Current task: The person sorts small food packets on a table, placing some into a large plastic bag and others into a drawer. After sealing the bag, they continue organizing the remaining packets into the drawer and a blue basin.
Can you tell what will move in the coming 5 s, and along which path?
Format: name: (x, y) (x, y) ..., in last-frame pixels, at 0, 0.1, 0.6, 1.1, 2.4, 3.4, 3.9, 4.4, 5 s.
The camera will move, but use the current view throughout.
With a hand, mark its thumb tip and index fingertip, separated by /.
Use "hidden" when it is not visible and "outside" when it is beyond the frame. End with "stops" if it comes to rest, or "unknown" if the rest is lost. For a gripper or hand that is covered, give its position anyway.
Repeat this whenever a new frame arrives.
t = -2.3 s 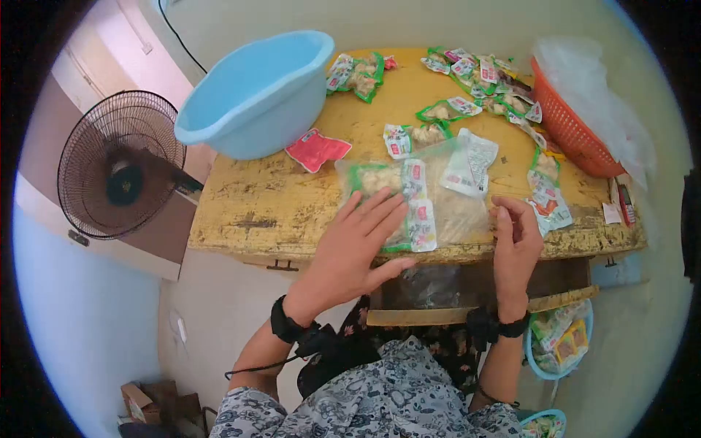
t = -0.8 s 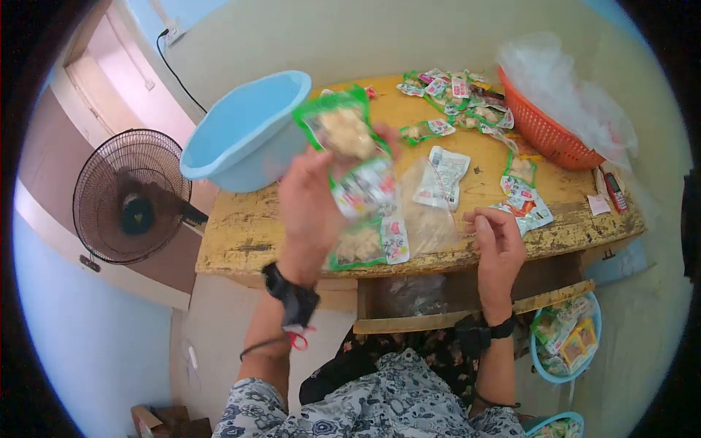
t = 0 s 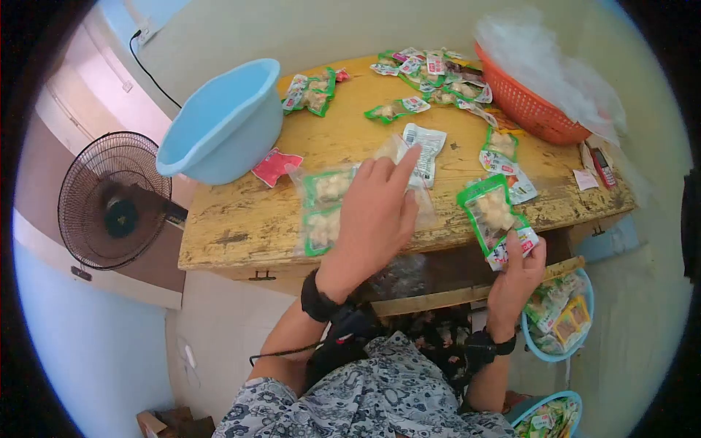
clear zip bag containing green snack packets: (345, 203) (347, 201) (362, 204) (360, 210) (363, 214) (361, 235) stops
green and white snack packet: (496, 220) (490, 226) (493, 227) (458, 224) (321, 235) (321, 246) stops
green and white snack packet: (396, 108) (396, 108) (396, 108) (396, 108) (396, 108) (396, 108) (403, 108) (382, 90) (438, 235)
left hand: (408, 197)/(417, 149) (412, 194)/(430, 161) (417, 238)/(427, 226) (411, 249)/(425, 231) (387, 273)/(392, 246) (382, 125)/(378, 106) (390, 121)/(386, 107) (361, 94)/(384, 90) (401, 237)/(427, 216)
right hand: (514, 233)/(517, 234) (508, 235)/(512, 238) (515, 234)/(519, 236) (482, 230)/(489, 228) (394, 233)/(389, 217) (424, 229)/(424, 225) (424, 229)/(425, 226) (426, 230)/(426, 224) (500, 221)/(476, 204)

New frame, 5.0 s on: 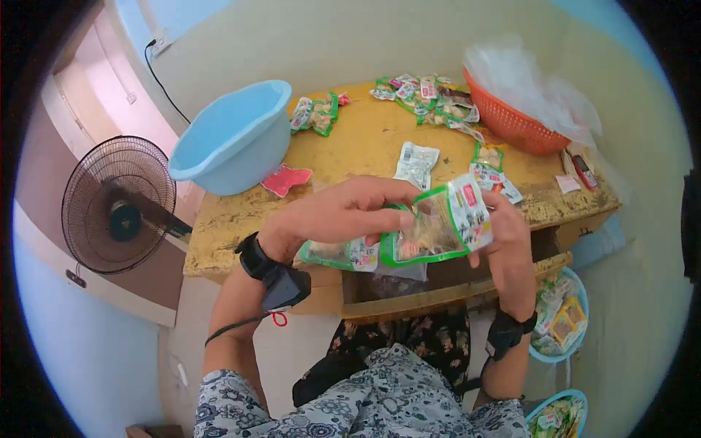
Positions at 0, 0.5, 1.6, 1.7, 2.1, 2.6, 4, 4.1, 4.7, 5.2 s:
clear zip bag containing green snack packets: (361, 252) (361, 252) (361, 252) (361, 252) (361, 219) (362, 222) (406, 227) (406, 225) (395, 228) (389, 225)
green and white snack packet: (438, 223) (476, 272) (500, 264) (493, 258) (472, 244) (429, 222) (370, 201) (366, 197) (356, 197) (341, 198)
left hand: (409, 222)/(428, 208) (440, 294)/(453, 256) (419, 260)/(420, 226) (429, 259)/(423, 223) (415, 247)/(413, 241) (416, 242)/(416, 237) (357, 245)/(345, 203) (355, 245)/(352, 206) (350, 240)/(345, 212) (346, 239)/(340, 215)
right hand: (488, 209)/(468, 198) (497, 270)/(486, 259) (514, 268)/(507, 256) (510, 263)/(503, 250) (489, 247)/(481, 236) (448, 226)/(438, 213) (389, 208)/(397, 189) (392, 204)/(401, 187) (400, 224)/(368, 200) (390, 220)/(355, 203)

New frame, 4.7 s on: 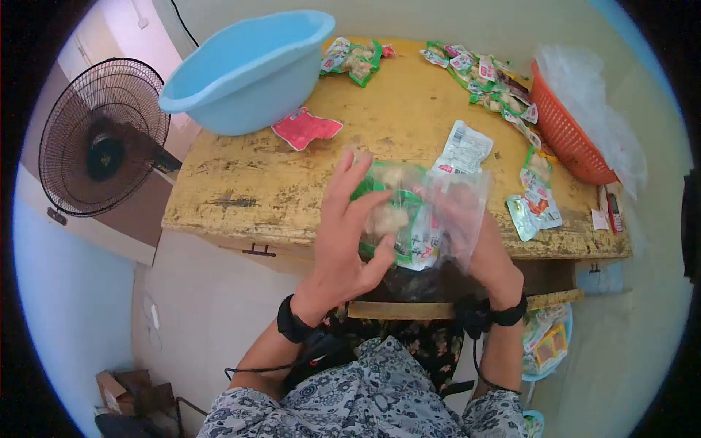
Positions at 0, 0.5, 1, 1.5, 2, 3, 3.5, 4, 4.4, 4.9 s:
clear zip bag containing green snack packets: (422, 214) (408, 207) (426, 215) (432, 221) (425, 179) (389, 148) (383, 139) (428, 179) (422, 154) (401, 139)
green and white snack packet: (405, 180) (386, 176) (392, 175) hidden hidden hidden hidden hidden hidden hidden
left hand: (385, 233)/(390, 197) (382, 231)/(381, 200) (383, 237)/(385, 192) (448, 199)/(455, 155) (424, 130)/(419, 129) (305, 77)/(315, 74) (283, 65)/(292, 61) (505, 104)/(492, 62) (460, 83)/(441, 65) (294, 65)/(293, 65)
right hand: (444, 222)/(415, 185) (434, 215)/(398, 184) (509, 230)/(508, 208) (466, 266)/(500, 230) (518, 203)/(540, 173) (495, 98)/(489, 84) (506, 84)/(495, 75) (522, 94)/(514, 91) (524, 103)/(521, 98) (528, 92)/(520, 87)

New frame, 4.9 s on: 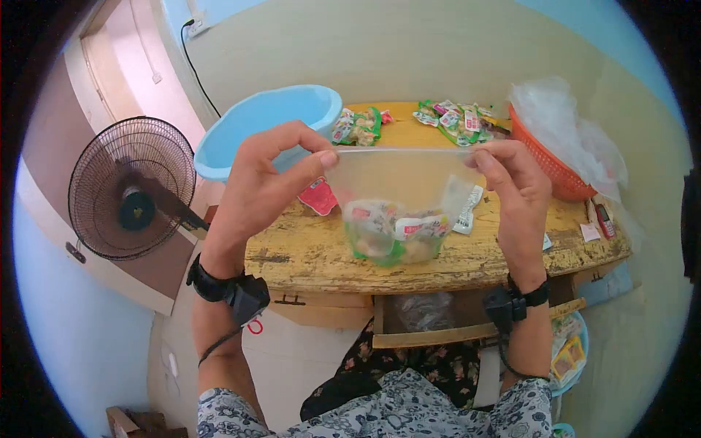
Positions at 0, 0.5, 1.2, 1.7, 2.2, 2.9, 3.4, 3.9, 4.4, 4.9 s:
clear zip bag containing green snack packets: (399, 206) (390, 206) (374, 214) (372, 219) (384, 213) (345, 233) (345, 234) (367, 214) (385, 199) (387, 193)
left hand: (327, 160)/(325, 159) (329, 159)/(329, 158) (308, 164)/(312, 162) (306, 177)/(310, 168) (328, 166)/(332, 162) (312, 156)/(319, 152) (343, 171)/(355, 165) (345, 161)/(377, 154) (356, 207)/(364, 192) (351, 196)/(361, 181)
right hand: (481, 156)/(477, 153) (462, 148)/(462, 135) (461, 165)/(454, 165) (460, 161)/(450, 159) (458, 193)/(450, 190) (287, 281)/(291, 275) (419, 231)/(432, 199) (410, 211)/(410, 209) (430, 198)/(428, 197) (434, 207)/(431, 195)

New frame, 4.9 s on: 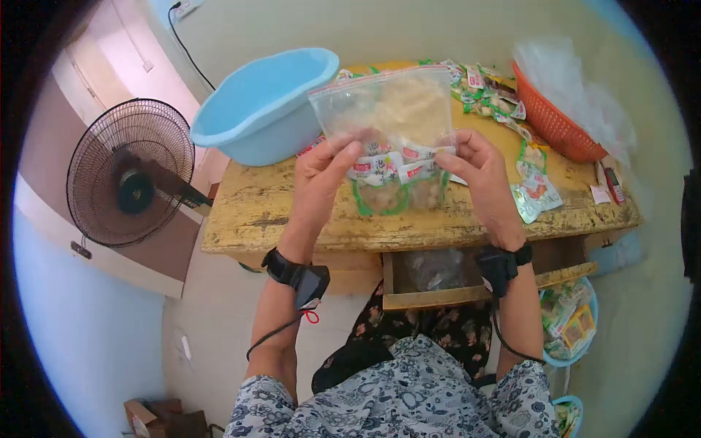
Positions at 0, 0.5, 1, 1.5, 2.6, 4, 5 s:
clear zip bag containing green snack packets: (392, 140) (392, 147) (393, 143) (389, 145) (396, 145) (405, 188) (368, 195)
left hand: (354, 145)/(364, 130) (348, 140)/(362, 131) (349, 133)/(364, 129) (345, 134)/(360, 131) (329, 107)/(341, 97) (349, 176)/(364, 167) (379, 225)/(370, 177)
right hand: (442, 154)/(438, 142) (442, 145)/(438, 139) (448, 138)/(442, 136) (445, 137)/(441, 135) (474, 91)/(461, 92) (450, 170)/(449, 164) (408, 206)/(414, 196)

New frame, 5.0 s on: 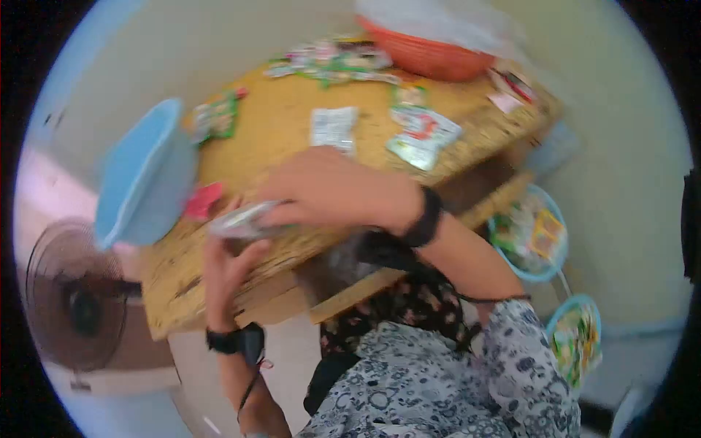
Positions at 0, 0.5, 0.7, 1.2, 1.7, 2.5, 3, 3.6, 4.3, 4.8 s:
clear zip bag containing green snack packets: (246, 221) (273, 203) (287, 188) (97, 151) (123, 216) (113, 221) stops
empty clear zip bag: hidden hidden hidden hidden hidden hidden hidden (467, 6) (293, 150) (287, 184)
left hand: (267, 246)/(240, 203) (269, 217)/(258, 182) (257, 202)/(247, 202) (85, 155)/(91, 167) (110, 212)/(107, 208) (252, 44)/(261, 21) (455, 12)/outside outside (216, 195)/(231, 189) (242, 237)/(260, 233)
right hand: (268, 222)/(276, 206) (279, 210)/(273, 195) (312, 166)/(310, 152) (335, 179)/(328, 179) (329, 193)/(325, 193) (331, 204)/(328, 197) (333, 215)/(330, 208) (335, 219)/(329, 215) (343, 205)/(341, 200) (303, 203)/(294, 191)

